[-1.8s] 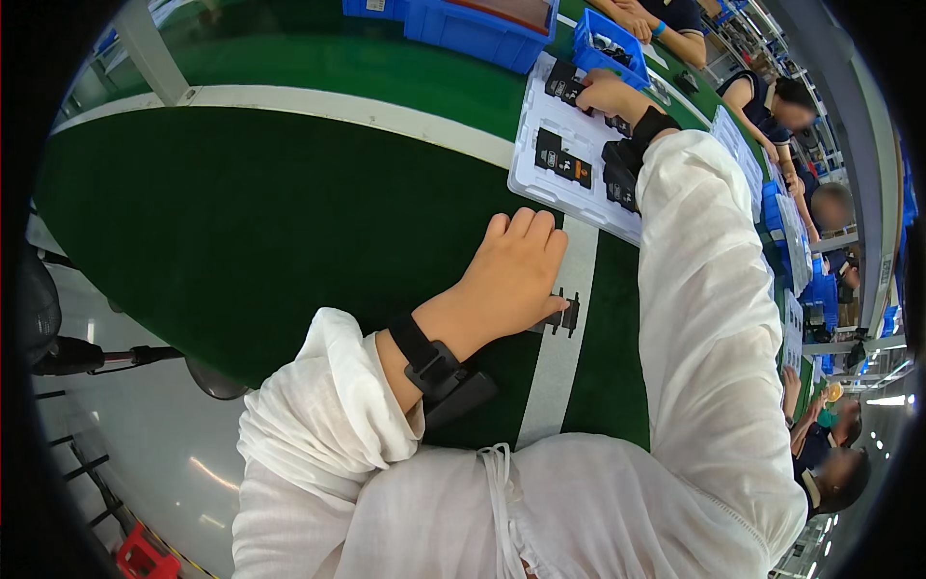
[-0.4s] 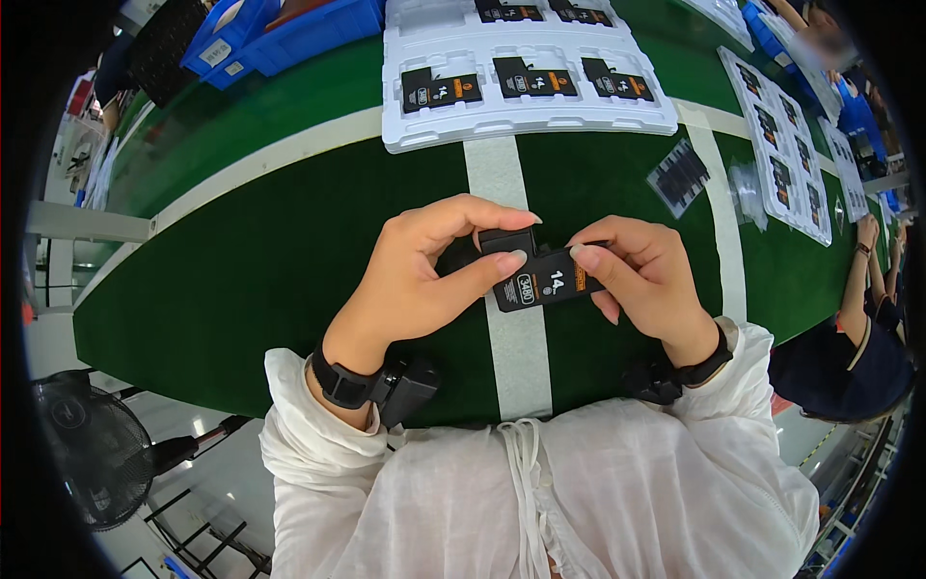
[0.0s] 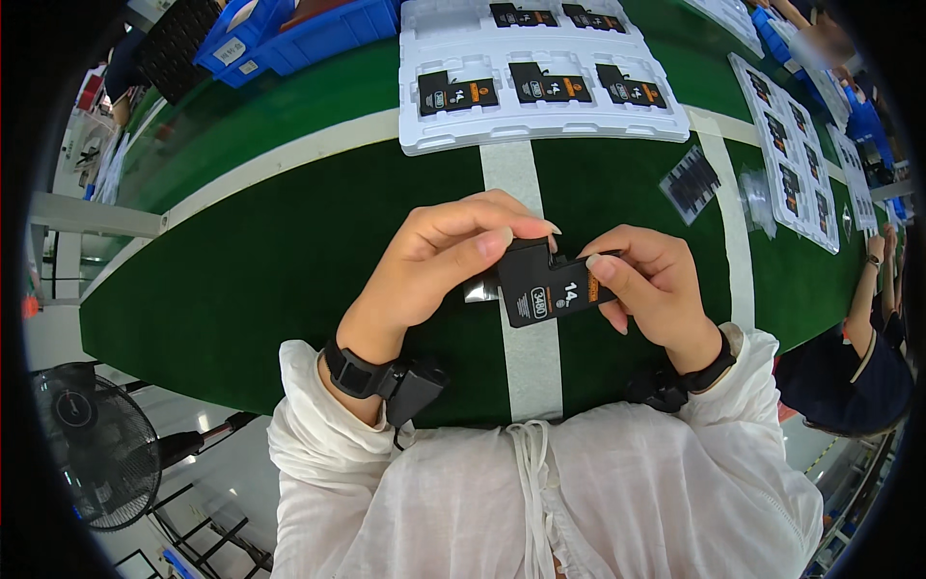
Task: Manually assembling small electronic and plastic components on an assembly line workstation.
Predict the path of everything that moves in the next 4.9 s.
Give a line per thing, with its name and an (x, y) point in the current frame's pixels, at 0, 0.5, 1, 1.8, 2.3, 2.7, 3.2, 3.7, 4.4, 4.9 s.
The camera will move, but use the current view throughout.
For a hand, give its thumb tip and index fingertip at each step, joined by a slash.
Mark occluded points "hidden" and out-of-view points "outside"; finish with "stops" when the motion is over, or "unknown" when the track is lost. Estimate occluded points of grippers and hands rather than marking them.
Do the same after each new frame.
black L-shaped phone battery: (550, 285) (549, 286) (545, 289) (559, 282) (574, 285) (587, 260) (578, 296) (578, 297) (577, 295) (576, 288)
left hand: (507, 240)/(543, 233) (486, 220)/(549, 233) (473, 229)/(544, 230) (539, 268)/(546, 223) (541, 268)/(547, 215) (502, 274)/(511, 196) (500, 303)/(524, 238) unknown
right hand: (594, 261)/(581, 266) (597, 268)/(580, 271) (593, 275)/(577, 277) (597, 255)/(588, 256) (664, 229)/(559, 252) (617, 314)/(587, 236) (590, 346)/(567, 276) (593, 346)/(568, 277) (594, 343)/(567, 274) (585, 339)/(567, 273)

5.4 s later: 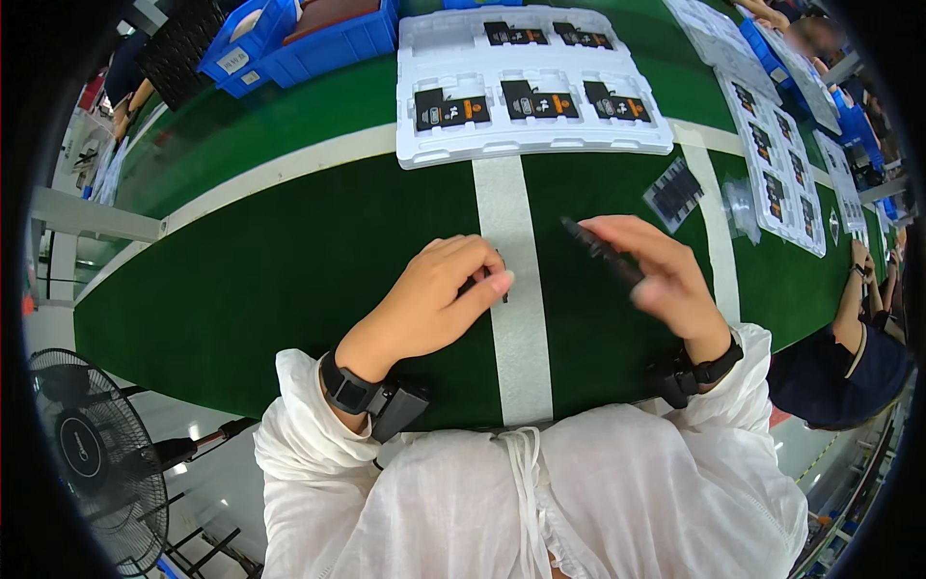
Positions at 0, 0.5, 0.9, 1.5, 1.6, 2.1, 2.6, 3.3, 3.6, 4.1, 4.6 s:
black L-shaped phone battery: (605, 252) (580, 258) (555, 250) (576, 292) (576, 300) (574, 330) (582, 341) (574, 314) (546, 280) (548, 270) (547, 280)
left hand: (493, 265)/(493, 272) (549, 213)/(535, 225) (540, 224)/(559, 210) (567, 270)/(577, 254) (561, 277)/(579, 263) (558, 301)/(596, 291) (578, 317)/(595, 305) (553, 338)/(492, 138) (556, 268)/(532, 190) (551, 267)/(569, 196) (573, 397)/(574, 199)
right hand: (639, 294)/(591, 235) (647, 203)/(542, 224) (616, 242)/(567, 266) (600, 256)/(599, 257) (602, 264)/(600, 265) (604, 281)/(600, 288) (597, 274)/(591, 267) (559, 283)/(554, 340) (589, 272)/(573, 263) (583, 252)/(566, 253) (579, 252)/(564, 257)

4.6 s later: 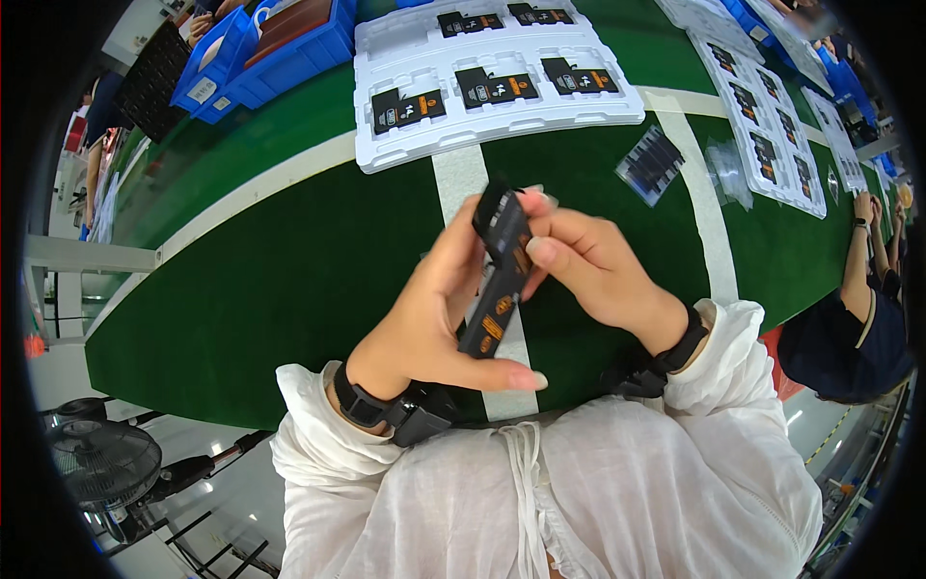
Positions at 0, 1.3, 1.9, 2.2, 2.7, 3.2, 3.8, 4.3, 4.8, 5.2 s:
black L-shaped phone battery: (501, 272) (517, 260) (512, 256) (511, 257) (516, 246) (530, 267) (511, 248) (500, 225) (432, 28) (416, 36)
clear film sheet with black adhesive tabs: (442, 260) (442, 260) (442, 260) (442, 260) (442, 260) (442, 260) (442, 260) (442, 260) (442, 260) (415, 238)
left hand: (535, 394)/(519, 183) (541, 368)/(530, 185) (528, 323)/(527, 186) (533, 337)/(518, 184) (547, 333)/(507, 163) (517, 389)/(500, 177) (478, 237)/(478, 189) (481, 229)/(490, 178) (485, 277)/(471, 211) (478, 242)/(467, 195)
right hand: (535, 239)/(524, 245) (551, 234)/(536, 250) (547, 237)/(534, 242) (545, 240)/(535, 243) (548, 221)/(532, 231) (546, 219)/(524, 236) (554, 237)/(546, 228) (549, 211)/(534, 207) (443, 17)/(443, 30) (429, 25)/(444, 33)

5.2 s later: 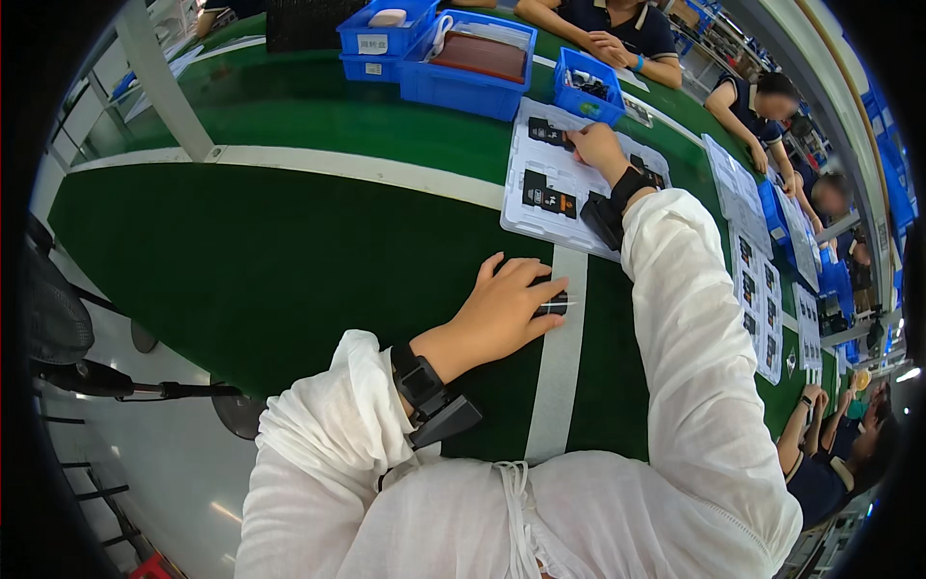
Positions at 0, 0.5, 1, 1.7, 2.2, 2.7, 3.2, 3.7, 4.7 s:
black L-shaped phone battery: (603, 154) (603, 154) (603, 154) (603, 154) (603, 154) (597, 152) (644, 166) (625, 334) (627, 338)
clear film sheet with black adhesive tabs: (551, 300) (547, 283) (571, 327) (555, 339) stops
left hand: (555, 322)/(561, 284) (554, 301)/(549, 244) (557, 308)/(556, 247) (533, 320)/(545, 272) (543, 332)/(549, 282) (548, 336)/(551, 284) (542, 332)/(552, 284) (601, 333)/(619, 291) (600, 290)/(626, 276)
right hand: (566, 132)/(568, 144) (573, 256)/(574, 252) (582, 312)/(590, 305) (709, 318)/(718, 328) (551, 176)/(548, 151) (614, 159)/(614, 152) (647, 162)/(664, 173) (653, 317)/(635, 327) (643, 329)/(625, 335)

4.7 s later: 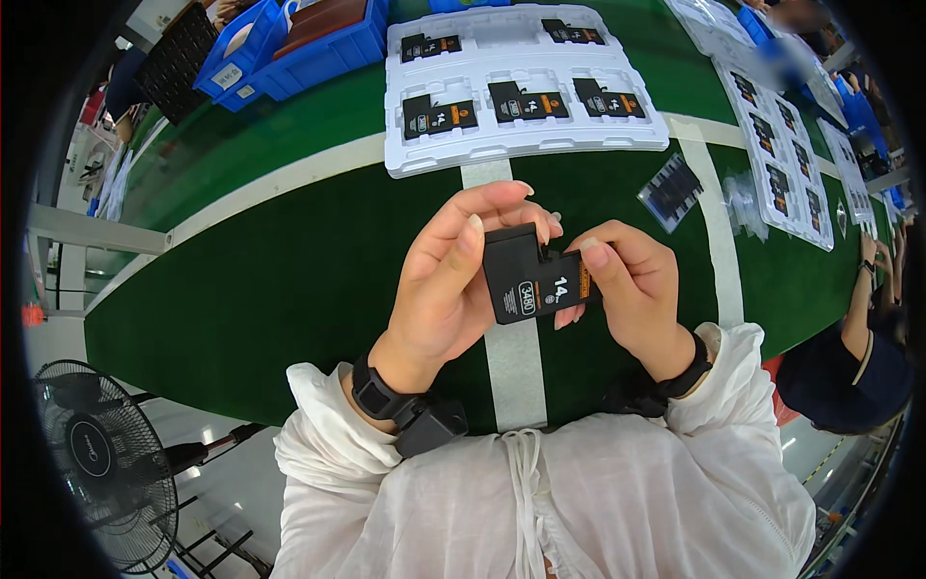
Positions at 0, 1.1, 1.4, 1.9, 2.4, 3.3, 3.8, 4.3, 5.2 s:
black L-shaped phone battery: (532, 279) (553, 303) (549, 308) (553, 310) (552, 310) (548, 304) (543, 304) (586, 281) (532, 265)
left hand: (458, 230)/(524, 183) (489, 309)/(500, 248) unknown
right hand: (586, 246)/(567, 259) (581, 353)/(553, 284) (577, 360)/(546, 296) (576, 358)/(546, 297) (577, 359)/(545, 296) (574, 355)/(546, 292) (571, 348)/(544, 290) (634, 319)/(588, 248) (602, 247)/(526, 270)

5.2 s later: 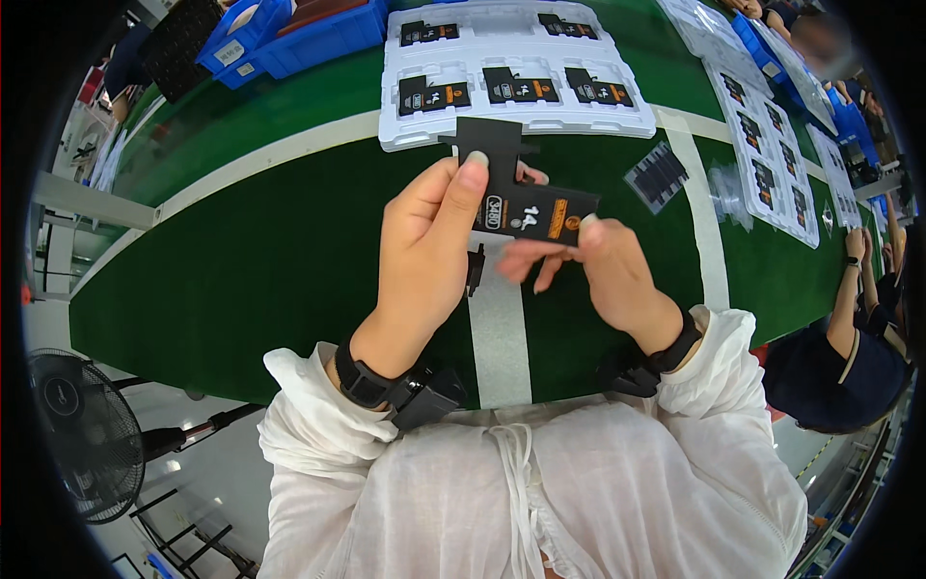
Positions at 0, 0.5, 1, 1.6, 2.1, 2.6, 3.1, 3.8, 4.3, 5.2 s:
black L-shaped phone battery: (521, 206) (534, 259) (536, 276) (537, 289) (514, 208) (516, 260) (510, 242) (503, 244) (531, 278) (519, 242)
left hand: (484, 165)/(519, 174) (523, 226)/(537, 223) (516, 224)/(546, 233) (523, 240)/(544, 264) (495, 196)/(509, 183) (516, 281)/(472, 149) (514, 226)/(516, 176) (532, 342)/(538, 187) (535, 348)/(554, 218) (520, 338)/(536, 167)
right hand: (588, 211)/(513, 235) (570, 221)/(569, 221) (564, 225)/(556, 232) (560, 237)/(553, 243) (574, 186)/(556, 220) (528, 230)/(519, 278) (544, 231)/(534, 216) (552, 220)/(552, 220) (568, 233)/(572, 228) (545, 230)/(528, 229)

